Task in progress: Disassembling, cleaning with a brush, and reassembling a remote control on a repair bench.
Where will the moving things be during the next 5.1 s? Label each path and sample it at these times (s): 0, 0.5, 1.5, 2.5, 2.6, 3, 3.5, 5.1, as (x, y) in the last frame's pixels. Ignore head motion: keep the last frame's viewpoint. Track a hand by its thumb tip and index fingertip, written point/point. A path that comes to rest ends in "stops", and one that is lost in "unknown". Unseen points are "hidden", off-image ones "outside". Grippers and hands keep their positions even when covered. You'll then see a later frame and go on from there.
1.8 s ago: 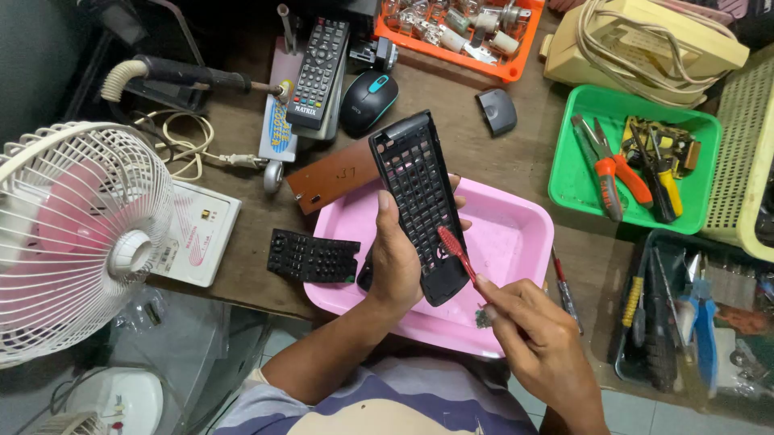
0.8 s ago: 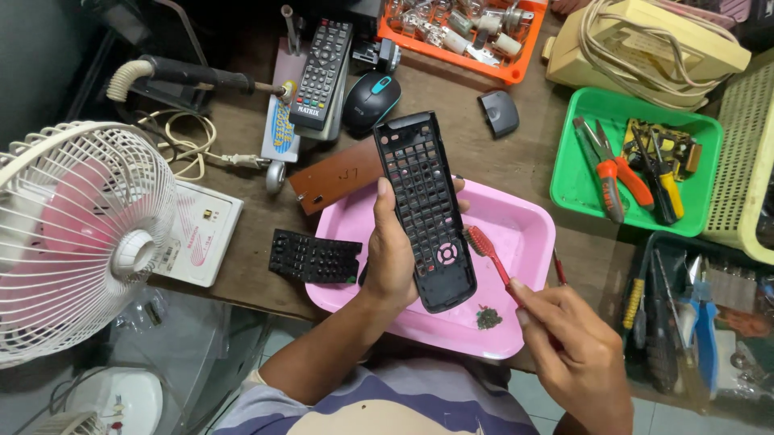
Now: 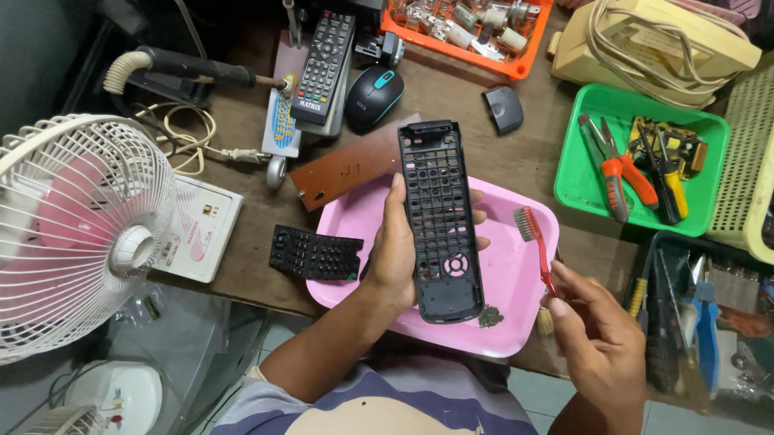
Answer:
black remote front shell with button holes: (440, 220) (472, 246) (476, 204) (476, 211) (478, 210) (483, 211) (481, 209) (476, 209)
red toothbrush: (545, 269) (523, 265) (524, 277) (508, 271) (504, 268) (517, 271) (517, 275) (527, 266)
left hand: (398, 179)/(468, 186) (438, 204)/(499, 215) (439, 203)/(496, 218) (436, 206)/(500, 227) (437, 205)/(502, 231) (439, 207)/(501, 219) (441, 205)/(500, 219) (438, 202)/(491, 225)
right hand: (557, 305)/(559, 266) (504, 298)/(511, 280) (531, 304)/(532, 273) (533, 302)/(515, 272) (530, 299)/(513, 271) (550, 303)/(526, 275) (550, 311)/(526, 280) (557, 303)/(535, 264)

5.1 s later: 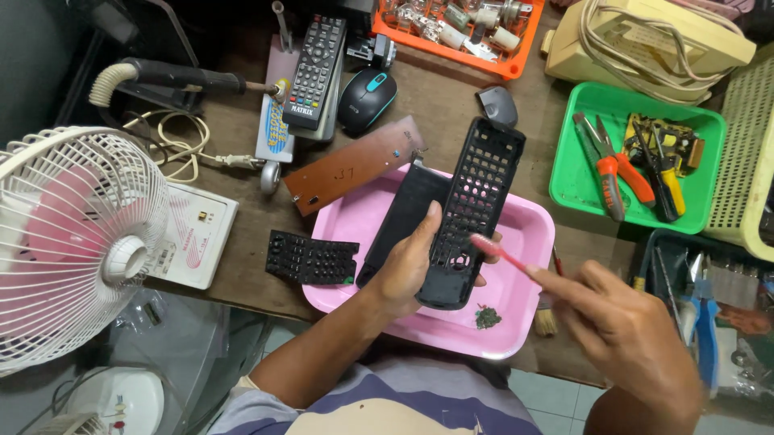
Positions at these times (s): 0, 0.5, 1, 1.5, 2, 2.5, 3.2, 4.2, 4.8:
black remote front shell with button holes: (473, 211) (476, 198) (477, 203) (472, 204) (459, 192) (460, 193) (446, 190) (439, 189) (436, 189)
red toothbrush: (525, 268) hidden hidden hidden (509, 277) (502, 272) (521, 272) (480, 278) (487, 273)
left hand: (434, 205)/(488, 227) (440, 186)/(501, 212) (440, 193)/(501, 217) (435, 193)/(497, 218) (419, 197)/(476, 196) (419, 200)/(479, 199) (408, 198)/(472, 201) (402, 205)/(472, 196) (402, 209)/(471, 198)
right hand: (556, 305)/(533, 267) outside unknown

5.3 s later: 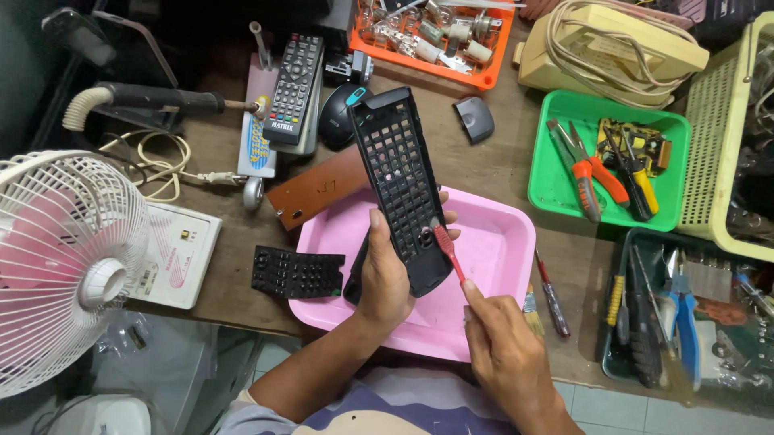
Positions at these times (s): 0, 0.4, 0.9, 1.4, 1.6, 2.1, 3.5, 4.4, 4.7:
black remote front shell with button holes: (403, 192) (412, 198) (410, 196) (417, 199) (406, 198) (399, 186) (444, 206) (487, 235) (464, 247)
red toothbrush: (462, 278) (455, 279) (441, 291) (467, 264) (446, 297) (473, 305) (468, 313) (547, 242) (523, 239)
left hand: (372, 213)/(432, 193) (378, 219)/(445, 205) (375, 217)/(447, 206) (381, 218)/(452, 210) (370, 213)/(443, 205) (363, 204)/(431, 193) (404, 209)/(468, 217) (458, 243)/(467, 230) (436, 221)/(491, 223)
right hand: (470, 313)/(468, 283) (460, 311)/(460, 280) (452, 326)/(448, 294) (474, 293)/(470, 261) (457, 328)/(452, 298) (492, 335)/(477, 304) (499, 337)/(476, 312) (508, 275)/(525, 257) (502, 270)/(505, 255)

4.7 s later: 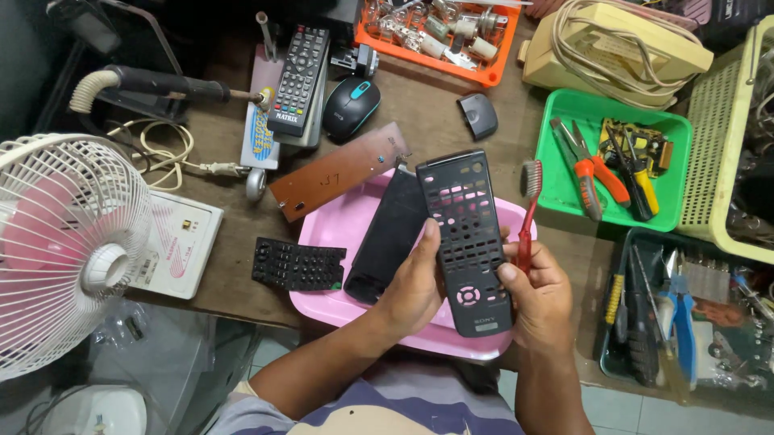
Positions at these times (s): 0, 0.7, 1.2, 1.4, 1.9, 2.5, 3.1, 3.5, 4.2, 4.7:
black remote front shell with button holes: (467, 242) (429, 219) (419, 214) (437, 227) (452, 241) (457, 248) (476, 272) (497, 299) (486, 244) (510, 235)
red toothbrush: (525, 236) (509, 278) (515, 285) (496, 310) (510, 255) (518, 237) (555, 211) (586, 227) (574, 244) (574, 244)
left hand: (440, 214)/(495, 218) (387, 202)/(454, 197) (374, 196)/(443, 193) (390, 204)/(465, 213) (412, 215)/(476, 217) (421, 220)/(483, 235) (455, 242)/(498, 273) (500, 295)/(519, 301) (496, 262)/(490, 227) unknown
right hand: (504, 266)/(507, 251) (519, 306)/(520, 282) (525, 310)/(525, 286) (510, 331)/(505, 308) (517, 278)/(518, 256) (526, 266)/(529, 243) (560, 238)/(557, 212) (593, 248)/(595, 235) (477, 317)/(524, 250) (507, 297)/(549, 240)

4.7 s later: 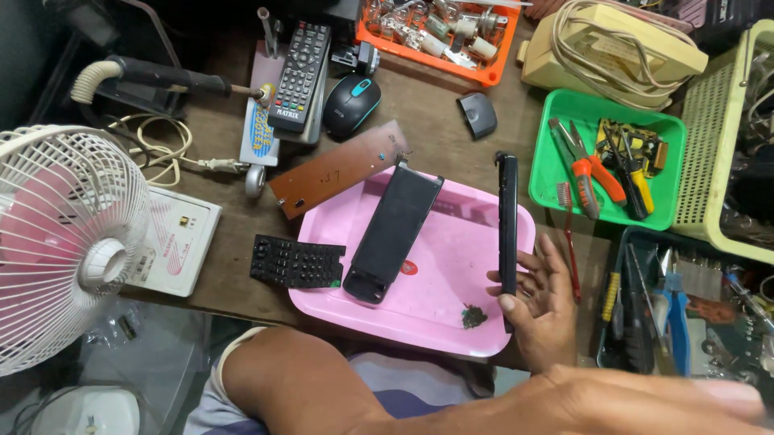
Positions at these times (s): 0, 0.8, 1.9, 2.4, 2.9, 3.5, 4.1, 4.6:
black remote front shell with button holes: (508, 236) (488, 242) (494, 237) (492, 238) (486, 239) (485, 241) (470, 236) (455, 229)
brown remote circuit board: (337, 169) (351, 164) (396, 183) (409, 188) (359, 165) (357, 178) stops
right hand: (505, 296)/(546, 241) (500, 294)/(511, 235) (531, 276)/(483, 250) (524, 278)/(490, 248) (519, 282)/(486, 251) (516, 275)/(480, 249) (481, 275)/(472, 244) (472, 281)/(486, 238)

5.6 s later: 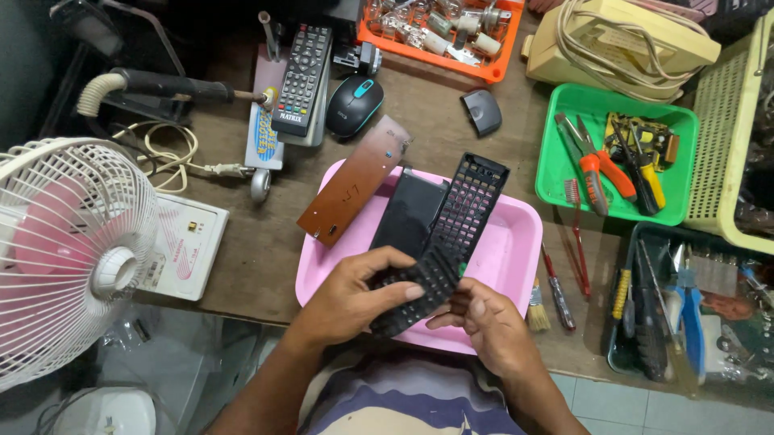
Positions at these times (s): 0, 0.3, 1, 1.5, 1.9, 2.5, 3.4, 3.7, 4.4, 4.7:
black rubber keypad: (414, 290) (478, 273) (495, 257) (492, 258) (515, 261) (536, 256) (475, 260) (475, 244) (485, 201) (483, 198)
left hand: (417, 290)/(420, 278) (450, 265)/(464, 258) (443, 260)/(468, 251) (443, 261)/(468, 251) (457, 281)/(473, 254) (502, 310)/(505, 247) (468, 260)/(488, 241) (471, 247)/(482, 216) (470, 225)/(459, 176) (466, 217)/(464, 182)
right hand: (476, 301)/(436, 286) (507, 270)/(500, 260) (535, 256)/(527, 249) (535, 256)/(527, 249) (560, 263)/(555, 255) (559, 273)/(558, 261) (496, 256)/(495, 233) (490, 245)/(492, 221) (496, 224)/(505, 197) (493, 224)/(504, 200)

